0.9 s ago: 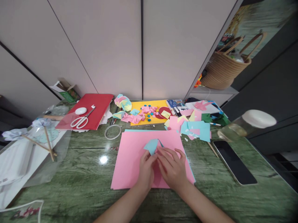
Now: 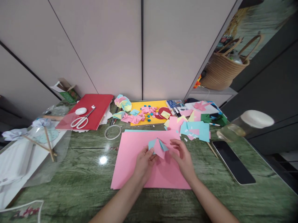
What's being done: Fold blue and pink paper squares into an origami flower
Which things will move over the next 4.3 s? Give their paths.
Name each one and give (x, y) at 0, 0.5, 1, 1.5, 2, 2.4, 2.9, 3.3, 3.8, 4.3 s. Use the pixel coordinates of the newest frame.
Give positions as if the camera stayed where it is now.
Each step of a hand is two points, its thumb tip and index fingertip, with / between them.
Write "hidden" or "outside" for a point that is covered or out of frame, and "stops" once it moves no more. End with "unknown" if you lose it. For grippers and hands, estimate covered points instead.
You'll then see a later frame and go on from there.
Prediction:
blue and pink origami flower: (158, 147) (162, 147) (165, 160) (164, 165) (165, 165) (165, 165) (165, 166) (165, 166) (162, 165) (161, 164)
left hand: (154, 148)/(155, 144) (154, 148)/(159, 148) (162, 159)/(164, 150) (159, 158)/(163, 153) (160, 156)/(164, 154) (159, 153)/(161, 158) (159, 154)/(162, 158) (164, 160)/(167, 156) (156, 161)/(162, 158) (156, 163)/(161, 160)
right hand: (172, 150)/(171, 142) (173, 153)/(170, 150) (170, 153)/(169, 151) (167, 155)/(164, 152) (167, 156)/(166, 155) (168, 156)/(166, 153) (168, 157)/(163, 149) (171, 159)/(166, 158) (165, 161)/(162, 160) (166, 162)/(161, 161)

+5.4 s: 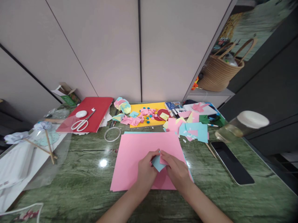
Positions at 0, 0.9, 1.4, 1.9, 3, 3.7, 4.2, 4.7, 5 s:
blue and pink origami flower: (159, 162) (161, 153) (160, 154) (156, 153) (159, 165) (162, 176) (161, 173) (160, 173) (159, 171)
thin wooden stick tool: (210, 149) (210, 149) (210, 149) hidden (177, 162) (189, 162) (183, 157) (180, 156) (180, 157)
left hand: (159, 161)/(160, 155) (157, 156)/(158, 147) (157, 157)/(158, 148) (151, 156)/(154, 149) (153, 159)/(151, 161) (159, 162)/(160, 158) (156, 158)/(157, 154) stops
right hand: (169, 161)/(160, 157) (169, 154)/(163, 147) (166, 154)/(162, 146) (205, 146)/(209, 147) (166, 155)/(170, 155) (178, 153)/(170, 155) (172, 154)/(171, 157) stops

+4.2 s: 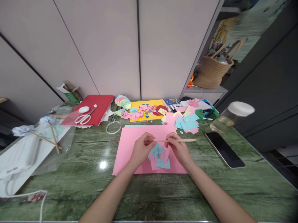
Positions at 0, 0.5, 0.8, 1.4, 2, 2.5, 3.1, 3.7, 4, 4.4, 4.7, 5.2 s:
blue and pink origami flower: (159, 155) (158, 156) (157, 154) (158, 154) (157, 151) (156, 151) (160, 152) stops
thin wooden stick tool: (179, 141) (176, 140) (176, 141) (174, 141) (173, 141) (172, 141) (173, 140) (179, 142) (178, 141) (177, 140) stops

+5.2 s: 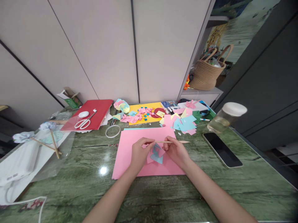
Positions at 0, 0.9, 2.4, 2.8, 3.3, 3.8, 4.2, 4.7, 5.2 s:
blue and pink origami flower: (156, 153) (156, 152) (159, 154) (160, 156) stops
left hand: (154, 144)/(155, 142) (153, 142)/(154, 142) (154, 143)/(156, 144) (154, 144)/(156, 145) (157, 148)/(159, 149) stops
right hand: (168, 137)/(166, 141) (165, 142)/(165, 140) (164, 141)/(166, 142) (163, 143)/(164, 141) (160, 148)/(162, 147) (161, 148)/(161, 145) (162, 146)/(163, 146) (162, 145)/(163, 142) (163, 143)/(163, 145)

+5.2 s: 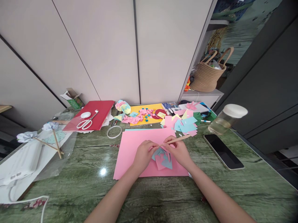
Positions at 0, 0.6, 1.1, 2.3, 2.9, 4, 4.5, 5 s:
blue and pink origami flower: (162, 158) (162, 158) (161, 157) (163, 157) (162, 156) (161, 151) stops
left hand: (158, 147)/(160, 148) (157, 146)/(159, 148) (156, 146)/(159, 148) (157, 148)/(159, 149) (156, 147)/(158, 147) (155, 145)/(151, 146) (154, 145)/(152, 146) (152, 143)/(153, 144)
right hand: (164, 144)/(165, 145) (165, 142)/(165, 143) (165, 143)/(164, 140) (165, 144)/(165, 143) (169, 139)/(169, 140) (164, 145)/(164, 139) stops

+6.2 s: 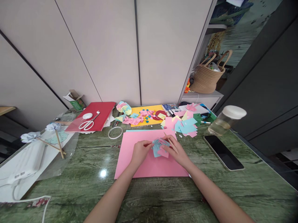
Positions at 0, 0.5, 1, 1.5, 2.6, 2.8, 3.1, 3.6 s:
blue and pink origami flower: (161, 148) (161, 148) (161, 148) (161, 149) (156, 156) stops
right hand: (164, 146)/(163, 141) (164, 146)/(163, 141) (163, 146)/(163, 141) (164, 146)/(163, 141) (171, 138)/(165, 141) (171, 141)/(169, 140) stops

